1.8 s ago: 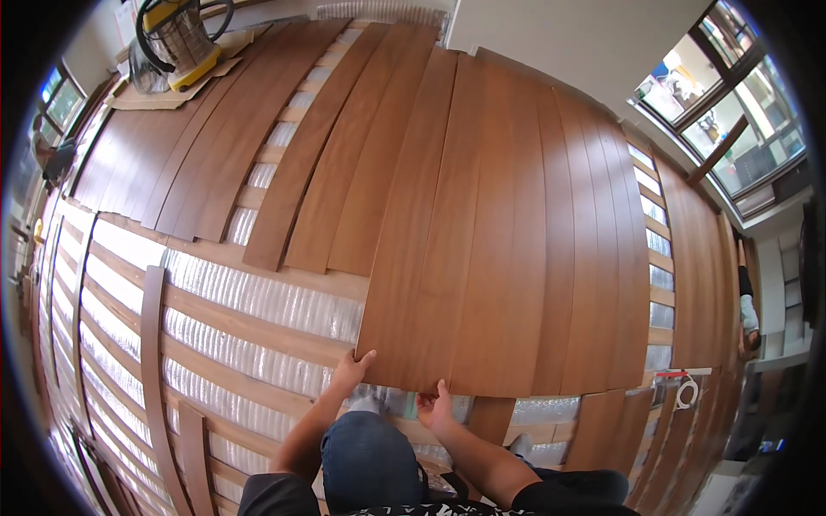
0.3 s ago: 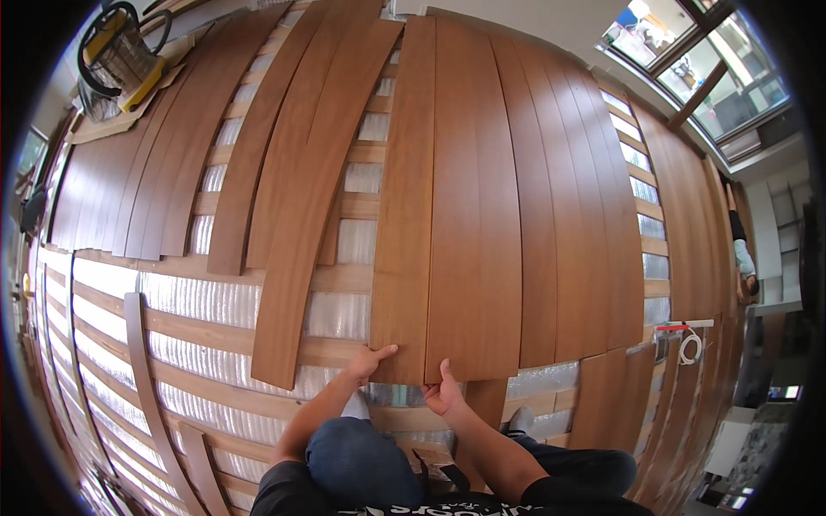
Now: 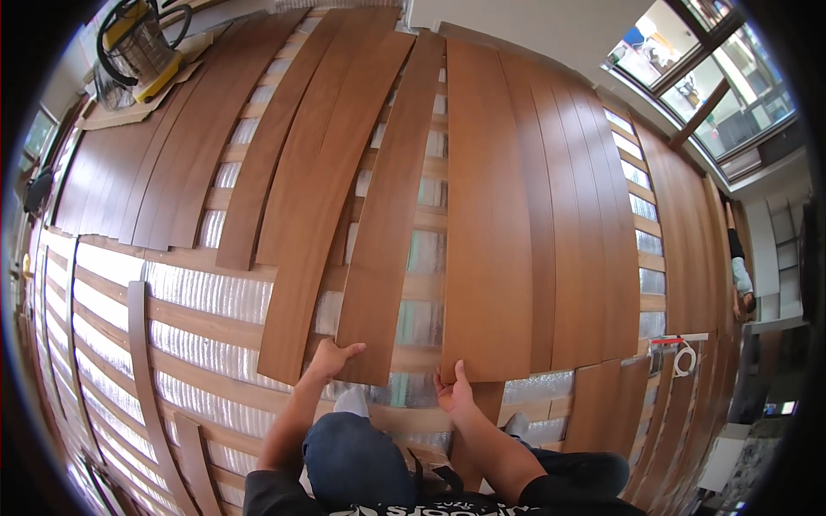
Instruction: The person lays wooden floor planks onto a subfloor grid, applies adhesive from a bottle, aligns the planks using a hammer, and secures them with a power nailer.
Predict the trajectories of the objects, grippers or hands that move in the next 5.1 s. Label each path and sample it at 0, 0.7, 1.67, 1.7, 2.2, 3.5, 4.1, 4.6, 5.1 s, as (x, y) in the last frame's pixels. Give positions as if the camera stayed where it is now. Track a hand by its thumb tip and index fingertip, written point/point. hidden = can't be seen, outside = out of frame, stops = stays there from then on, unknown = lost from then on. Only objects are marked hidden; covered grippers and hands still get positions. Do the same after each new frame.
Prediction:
brown wooden floor plank: (390, 204) (371, 194) (312, 203) (321, 203) stops
brown wooden floor plank: (471, 200) (443, 196) (443, 196) (443, 196) (460, 214) (400, 205) (348, 241) (359, 249) (400, 219)
brown wooden floor plank: (511, 200) (511, 200) (511, 200) (511, 200) (511, 200) (483, 212) (465, 217) stops
left hand: (362, 347)/(353, 343) (330, 287)/(333, 298) (270, 290)/(267, 294) (276, 291)/(268, 292) (359, 365)/(352, 341) (353, 357)/(346, 354) (304, 361)/(293, 366) (328, 386)/(310, 393) (355, 366)/(342, 370)
right hand: (457, 361)/(447, 362) (348, 350)/(352, 343) (299, 390)/(307, 378) (314, 389)/(320, 379) (459, 360)/(450, 363) (475, 374)/(472, 375) (397, 334)/(398, 331) (375, 308)/(373, 311) (392, 337)/(402, 332)

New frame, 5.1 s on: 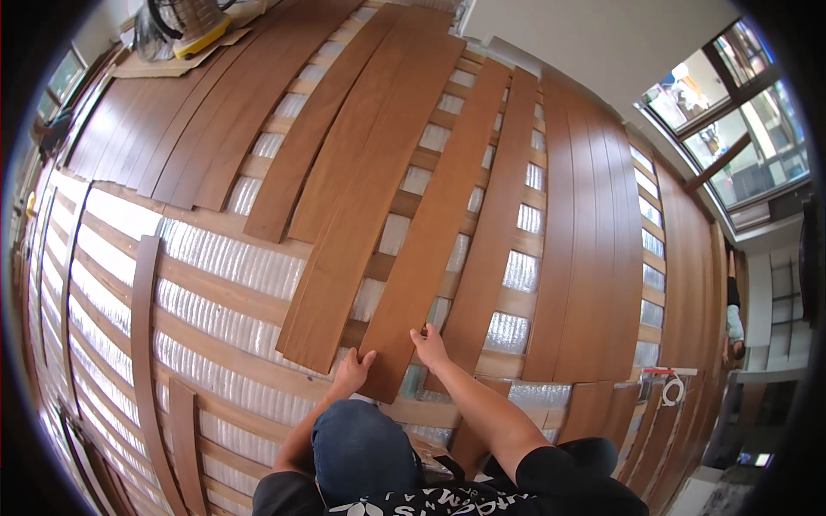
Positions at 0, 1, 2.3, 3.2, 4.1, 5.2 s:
brown wooden floor plank: hidden hidden hidden hidden (354, 221) (417, 211)
brown wooden floor plank: (363, 193) (363, 193) (363, 193) (369, 209) (313, 204) (340, 179)
brown wooden floor plank: (441, 219) (406, 253) (406, 253) (406, 253) (406, 253) hidden
brown wooden floor plank: (498, 226) (494, 220) (452, 217) (451, 209) stops
left hand: (372, 354)/(356, 358) (432, 363)/(421, 345) (372, 328)/(356, 313) (322, 350)/(302, 340) (265, 294)/(266, 308) (397, 302)/(390, 298)
right hand: (410, 331)/(419, 328) (456, 351)/(457, 356) (422, 363)/(431, 357) (348, 347)/(360, 350) (330, 346)/(336, 345) (403, 360)/(410, 357)

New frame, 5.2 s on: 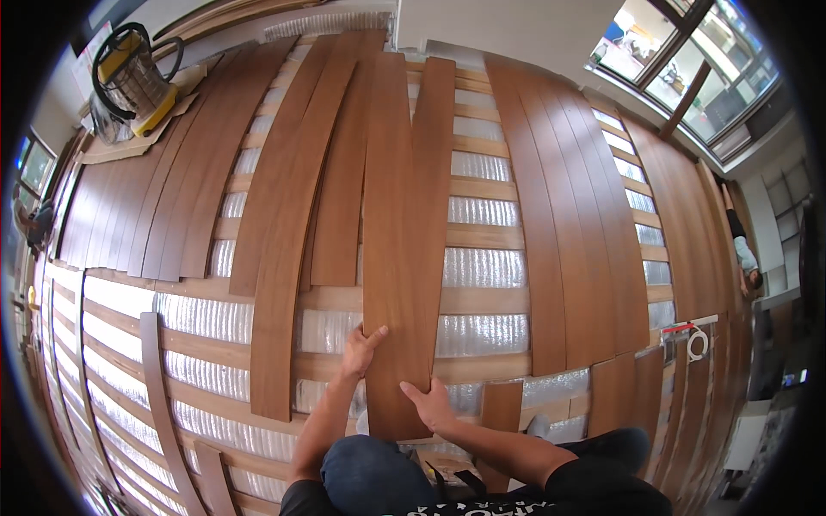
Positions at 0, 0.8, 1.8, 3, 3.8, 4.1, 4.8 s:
brown wooden floor plank: (390, 232) (416, 244) (427, 216) stops
brown wooden floor plank: (537, 213) (537, 213) (539, 216) (506, 213) (542, 242) (538, 210) (538, 210)
brown wooden floor plank: (570, 213) (570, 213) (570, 213) (570, 213) (570, 213) (593, 259) (585, 238)
left hand: (388, 327)/(383, 323) (372, 374)/(357, 360) (357, 390)/(350, 369) (396, 378)/(394, 369) (386, 383)/(382, 377) (393, 386)/(389, 379) (385, 384)/(379, 376)
right hand: (406, 383)/(415, 378) (427, 383)/(435, 381) (547, 356)/(540, 361) (461, 365)/(455, 369) (543, 367)/(541, 375) (576, 359)/(571, 369) (545, 360)/(538, 367)

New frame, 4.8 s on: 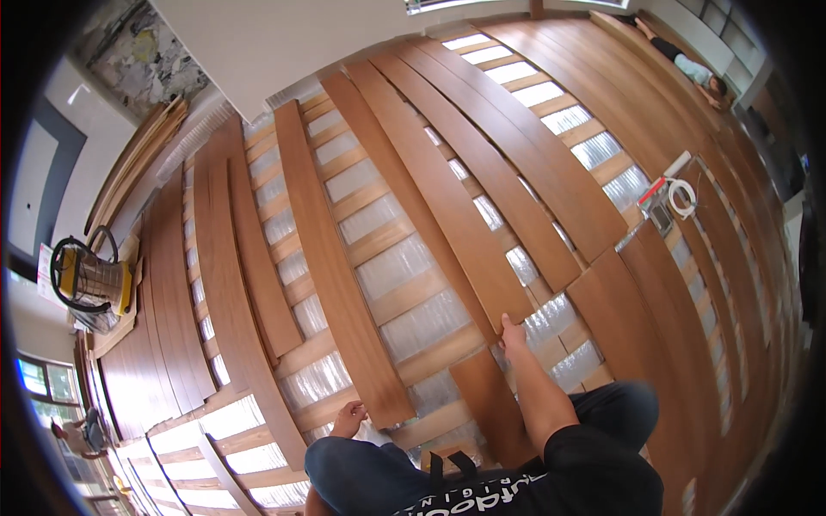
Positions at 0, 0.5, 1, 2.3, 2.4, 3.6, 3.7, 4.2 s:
brown wooden floor plank: (488, 174) (498, 184) (477, 168) (421, 248) (426, 244) (322, 259) stops
left hand: (366, 409)/(363, 404) (365, 416)/(362, 411) (366, 416)/(364, 413) (432, 311)/(441, 309) (428, 310)/(428, 306) (335, 384)/(331, 375) (323, 423)/(321, 413) (274, 454)/(264, 441)
right hand: (507, 313)/(504, 322) (546, 271)/(572, 253) (544, 278)/(563, 255) (468, 433)/(483, 419) (467, 430)/(482, 418) (407, 393)/(417, 377) (418, 378)/(425, 362) (572, 283)/(581, 274)

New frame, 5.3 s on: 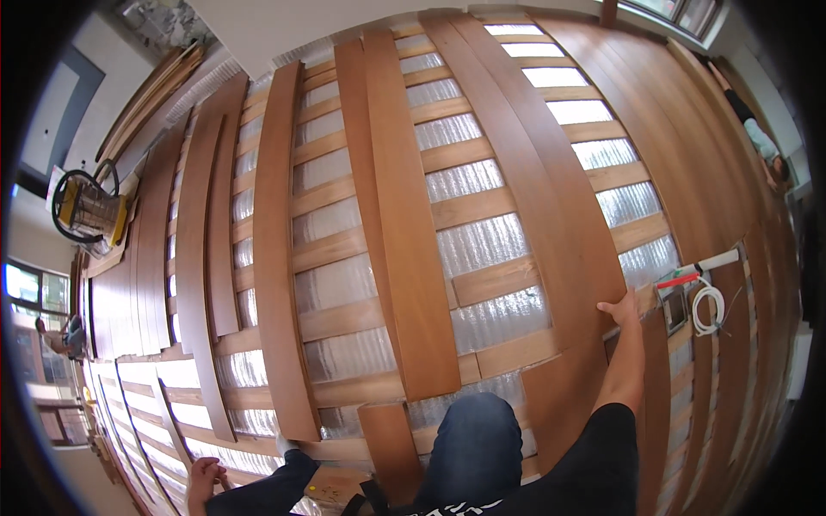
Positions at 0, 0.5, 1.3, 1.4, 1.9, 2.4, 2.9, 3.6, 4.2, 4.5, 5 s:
brown wooden floor plank: (512, 168) (479, 193) (472, 199) stops
brown wooden floor plank: (549, 161) (523, 179) (564, 210) (565, 194) (544, 194) (505, 103) stops
stack of wooden floor planks: hidden hidden hidden hidden hidden hidden hidden (268, 269) (178, 162) (197, 96) (209, 92)
left hand: (212, 465)/(216, 462) (215, 462)/(216, 457) (216, 467)/(218, 464) (218, 464)/(222, 460) (209, 466)/(211, 464) (212, 466)/(216, 465) (249, 421)/(253, 418) (286, 415)/(298, 412) (144, 379)/(189, 394) (88, 227)/(95, 233) (237, 86)/(242, 117)
right hand: (598, 306)/(624, 287) (565, 315)/(572, 316) (602, 297)/(609, 307) (608, 301)/(611, 310) (584, 325)/(597, 329) (479, 319)/(488, 307) (315, 365)/(335, 358) (289, 359)/(298, 359) (143, 250)/(184, 296) (140, 169)/(174, 227) (46, 145)/(65, 207)

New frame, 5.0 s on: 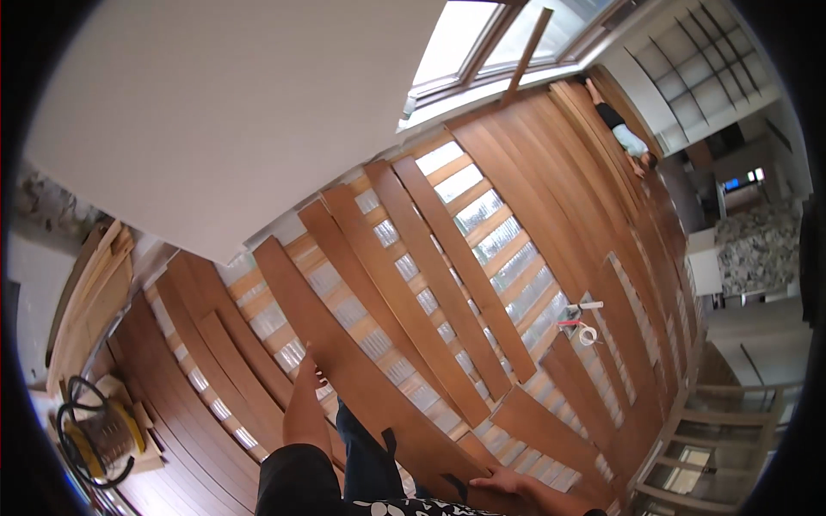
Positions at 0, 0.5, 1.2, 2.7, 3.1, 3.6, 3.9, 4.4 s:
stack of wooden floor planks: (359, 387) (359, 428) outside outside outside outside stops
left hand: (309, 342)/(318, 356) (287, 330)/(300, 343) unknown
right hand: (472, 481)/(477, 473) outside/(462, 514) outside outside outside outside outside outside

